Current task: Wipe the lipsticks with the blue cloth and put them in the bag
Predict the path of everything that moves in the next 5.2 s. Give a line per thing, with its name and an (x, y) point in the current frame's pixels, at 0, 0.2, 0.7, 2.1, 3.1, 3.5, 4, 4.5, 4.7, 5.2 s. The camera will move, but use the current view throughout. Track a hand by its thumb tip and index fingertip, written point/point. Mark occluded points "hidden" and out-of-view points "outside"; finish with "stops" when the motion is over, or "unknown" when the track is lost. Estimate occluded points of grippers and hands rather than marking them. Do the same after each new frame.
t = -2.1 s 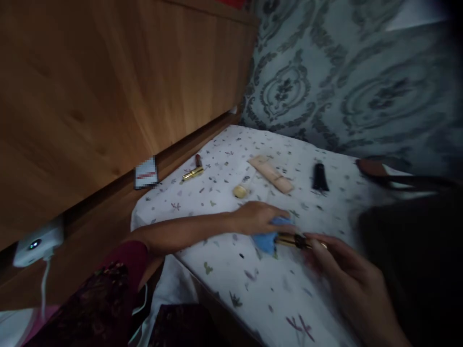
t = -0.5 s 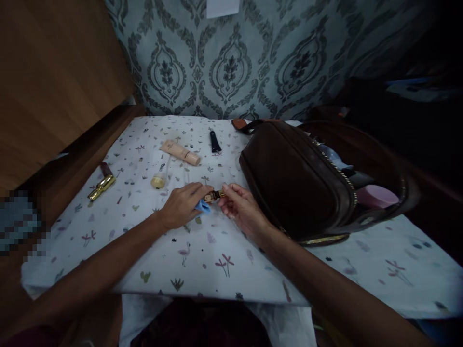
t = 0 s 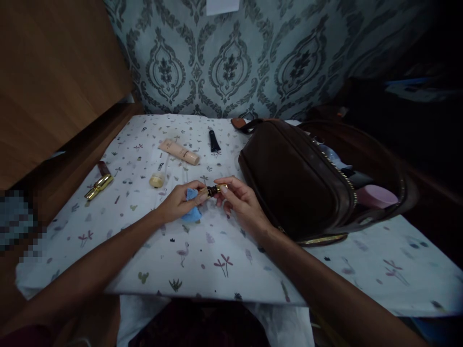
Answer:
blue cloth: (191, 208) (191, 208) (191, 210) (203, 214) (341, 234) (354, 238) (349, 239) (347, 240) (347, 240) (342, 240)
gold lipstick with black band: (212, 191) (211, 190) (211, 194) (228, 192) hidden (419, 143) hidden hidden hidden (372, 163)
left hand: (208, 194)/(208, 195) (207, 193)/(208, 195) (209, 200)/(208, 195) (220, 167)/(218, 190) (345, 211)/(378, 193) (311, 212)/(399, 191) (301, 217)/(379, 192) (307, 216)/(369, 193) (306, 214)/(368, 194) (297, 207)/(375, 191)
right hand: (219, 186)/(215, 184) (218, 187)/(216, 182) (223, 181)/(219, 187) (237, 204)/(232, 202) unknown

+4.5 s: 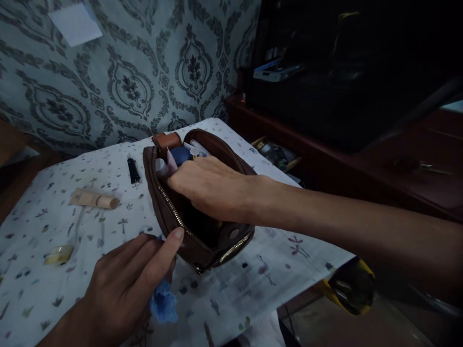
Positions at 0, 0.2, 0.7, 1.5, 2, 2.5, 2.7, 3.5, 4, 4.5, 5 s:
blue cloth: (163, 302) (164, 302) (163, 301) (124, 264) outside outside (3, 295) (87, 261) (67, 273) (39, 273) (83, 271)
all-gold lipstick tube: outside outside outside outside (6, 271) (46, 262) (62, 258) (128, 243) (117, 244) (128, 235) (132, 231)
left hand: (162, 263)/(180, 231) (160, 261)/(181, 231) (152, 256)/(181, 229) (117, 269)/(129, 251) outside outside (7, 308)/(14, 284) (96, 253)/(92, 241) (62, 249)/(78, 255) (23, 264)/(42, 248) (97, 274)/(101, 240)
right hand: (186, 188)/(181, 197) (184, 188)/(180, 196) (188, 180)/(204, 195) (79, 317)/(116, 322) (63, 282)/(102, 287) (63, 292)/(103, 293) (66, 296)/(103, 297) (73, 288)/(103, 269) (79, 283)/(101, 269) (97, 263)/(108, 251) (96, 257)/(106, 244)

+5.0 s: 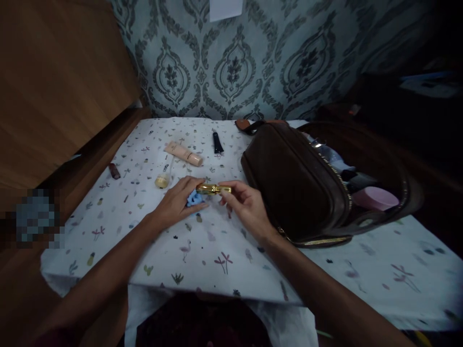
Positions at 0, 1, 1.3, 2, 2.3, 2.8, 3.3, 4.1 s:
all-gold lipstick tube: (213, 189) (214, 203) (213, 198) (216, 199) (215, 200) (209, 198) (213, 200) (212, 202)
left hand: (208, 204)/(207, 183) (196, 209)/(202, 190) (188, 200)/(192, 201) (207, 213)/(205, 205) (210, 210)/(205, 202) (208, 202)/(205, 203) (210, 208)/(207, 199) (210, 212)/(207, 212)
right hand: (219, 191)/(216, 186) (212, 201)/(209, 201) (214, 198)/(211, 197) (211, 203)/(209, 198) (215, 197)/(217, 193) (215, 196)/(216, 192) (214, 197)/(217, 196) (213, 201)/(214, 197)

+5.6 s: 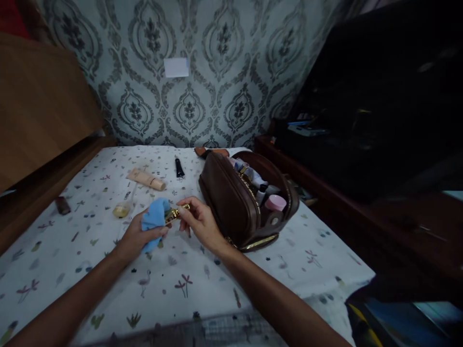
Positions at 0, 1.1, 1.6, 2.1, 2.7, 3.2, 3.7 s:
blue cloth: (154, 220) (217, 201) (240, 206) stops
all-gold lipstick tube: (176, 212) (256, 206) (295, 175) (268, 178) hidden hidden hidden
left hand: (169, 226)/(165, 223) (234, 177)/(222, 202) (233, 201)/(252, 191) (222, 206)/(255, 189) (222, 206)/(252, 189) (221, 205)/(251, 190) (225, 206)/(255, 189)
right hand: (177, 208)/(177, 209) (262, 220)/(257, 204) (302, 176)/(293, 173) (270, 181)/(268, 178) (236, 186)/(231, 190) (230, 187)/(228, 193) unknown

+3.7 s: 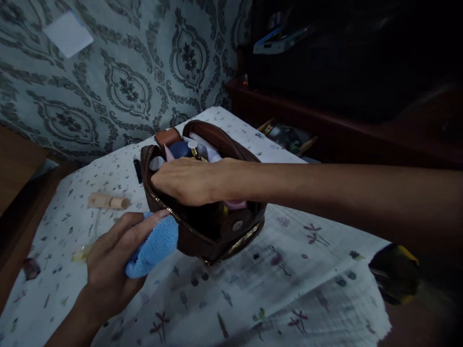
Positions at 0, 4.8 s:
blue cloth: (154, 247) (131, 258)
left hand: (150, 238)/(163, 211) (132, 263)/(132, 259)

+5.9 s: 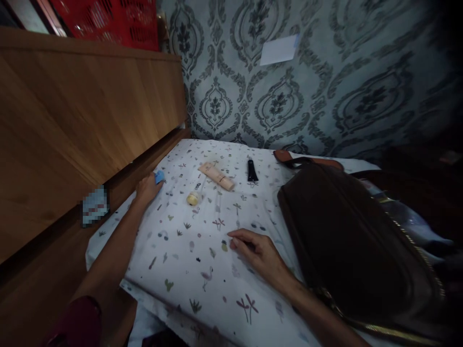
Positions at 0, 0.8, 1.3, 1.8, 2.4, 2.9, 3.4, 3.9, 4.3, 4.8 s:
blue cloth: (159, 177) (226, 220) (237, 219) (218, 215) (219, 216) (234, 229) (227, 229) (223, 229) (224, 238) (223, 240)
dark red lip gloss with metallic cap: hidden (260, 231) (263, 234) (255, 225) (245, 229) (267, 232) (263, 233) (254, 232) (258, 228) (258, 227)
left hand: (163, 182)/(157, 179) (237, 230)/(237, 223) (245, 223)/(234, 226) (232, 211)/(227, 214) (230, 205)/(221, 215) (249, 227)/(232, 236) (237, 220)/(236, 214) (230, 217)/(233, 213) (229, 225)/(241, 224) (231, 231)/(242, 231)
right hand: (234, 239)/(227, 239) (248, 225)/(243, 222) (243, 232)/(246, 229) (249, 228)/(251, 224) (235, 240)/(241, 241) (237, 241)/(247, 238) (246, 230)/(246, 228) (238, 237)/(239, 231) (245, 230)/(240, 224) (250, 226)/(242, 230)

